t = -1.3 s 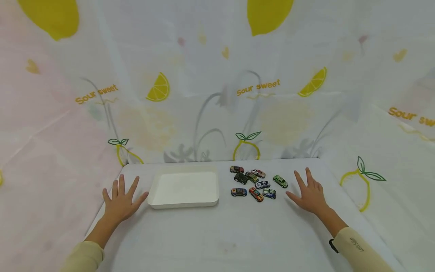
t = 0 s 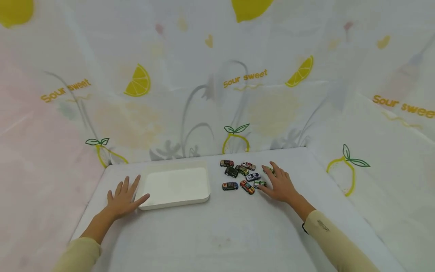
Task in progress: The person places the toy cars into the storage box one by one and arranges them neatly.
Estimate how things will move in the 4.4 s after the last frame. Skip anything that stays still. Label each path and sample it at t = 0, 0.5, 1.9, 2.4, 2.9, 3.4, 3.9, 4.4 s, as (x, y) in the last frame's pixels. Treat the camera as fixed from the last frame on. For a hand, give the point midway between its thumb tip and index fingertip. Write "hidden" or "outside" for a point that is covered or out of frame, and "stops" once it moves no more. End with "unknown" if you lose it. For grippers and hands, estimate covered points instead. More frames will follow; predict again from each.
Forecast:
white, blue and green toy car: (260, 184) (260, 184) (260, 184) (260, 184) (260, 184) (260, 184) (269, 178) (264, 171)
right hand: (258, 177) (259, 177) (257, 183) (256, 186) (256, 186) (256, 188) (263, 181) (260, 176)

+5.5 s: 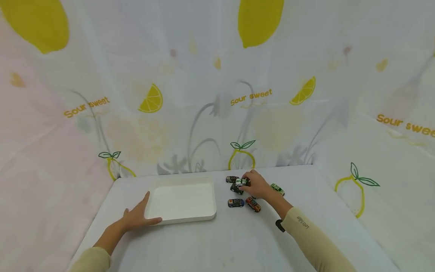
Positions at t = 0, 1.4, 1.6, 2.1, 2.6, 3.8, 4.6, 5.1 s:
white, blue and green toy car: (243, 182) (223, 187) (222, 186) (204, 188) (185, 193) (169, 202) (159, 207) (158, 207)
right hand: (237, 183) (218, 190) (216, 190) (199, 190) (180, 196) (165, 205) (156, 210) (155, 209)

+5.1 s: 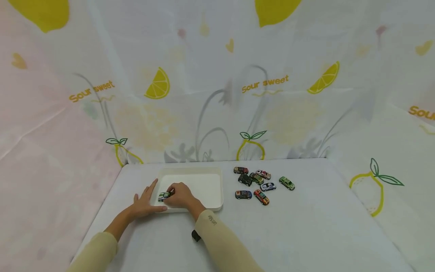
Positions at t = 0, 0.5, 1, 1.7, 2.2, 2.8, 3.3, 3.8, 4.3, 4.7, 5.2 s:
right hand: (162, 199) (162, 198) (161, 198) (161, 199) (161, 199) (161, 199) (161, 199) (161, 190) (167, 179) (178, 175) (192, 172)

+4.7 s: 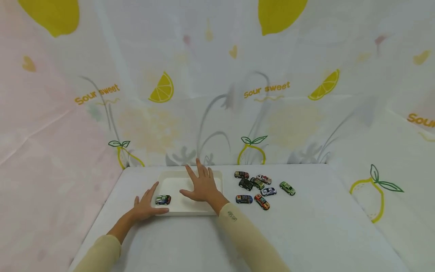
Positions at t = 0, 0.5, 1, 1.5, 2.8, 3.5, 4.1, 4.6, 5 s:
right hand: (179, 178) (193, 175) (207, 171) (231, 170) (272, 173) (285, 180) (284, 183) (282, 188) (284, 188)

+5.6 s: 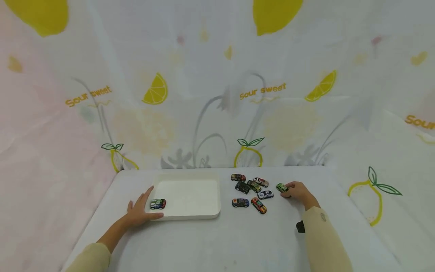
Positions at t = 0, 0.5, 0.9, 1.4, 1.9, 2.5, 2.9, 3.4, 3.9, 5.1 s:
bright green toy car: (283, 188) (283, 189) (283, 188) (283, 189) (283, 189) (283, 188) (275, 179) (252, 169) (228, 169) (230, 180)
right hand: (281, 193) (282, 192) (281, 192) (281, 192) (281, 193) (281, 192) (273, 183) (248, 171) (224, 171) (222, 182)

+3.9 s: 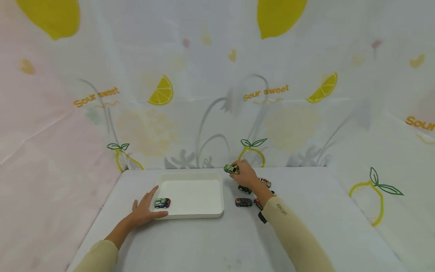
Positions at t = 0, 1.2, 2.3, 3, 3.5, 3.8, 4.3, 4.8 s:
bright green toy car: (232, 169) (234, 180) (233, 174) (232, 174) (231, 170) (228, 170) (221, 170) (216, 171)
right hand: (227, 171) (225, 182) (229, 173) (226, 173) (225, 170) (222, 170) (215, 170) (209, 171)

